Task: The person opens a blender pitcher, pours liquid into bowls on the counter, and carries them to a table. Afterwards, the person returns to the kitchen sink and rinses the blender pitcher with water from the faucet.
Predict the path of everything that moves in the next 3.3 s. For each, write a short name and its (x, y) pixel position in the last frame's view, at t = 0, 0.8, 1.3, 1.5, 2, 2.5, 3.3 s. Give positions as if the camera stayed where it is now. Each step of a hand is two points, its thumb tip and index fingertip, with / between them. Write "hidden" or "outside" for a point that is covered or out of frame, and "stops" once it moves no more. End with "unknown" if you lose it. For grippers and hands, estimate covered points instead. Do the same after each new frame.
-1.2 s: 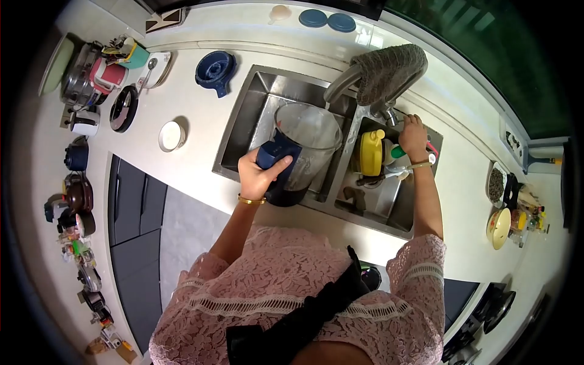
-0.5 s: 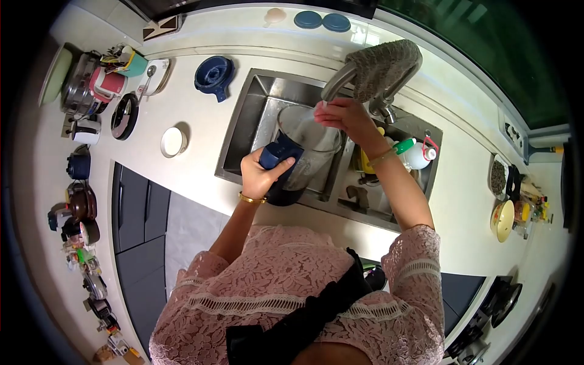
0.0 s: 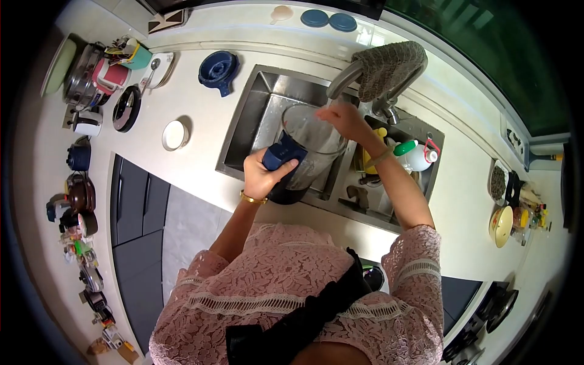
left hand: (293, 164)/(287, 161) (300, 164)/(293, 165) (301, 173)/(295, 170) (301, 174)/(296, 169) (301, 175)/(296, 169) (302, 174)/(294, 175) (301, 180)/(294, 172)
right hand: (324, 115)/(321, 114) (329, 109)/(327, 115) (311, 116)/(309, 118) (304, 135)/(307, 133) (344, 111)/(338, 111) (342, 115)/(338, 113) (328, 118)/(330, 118)

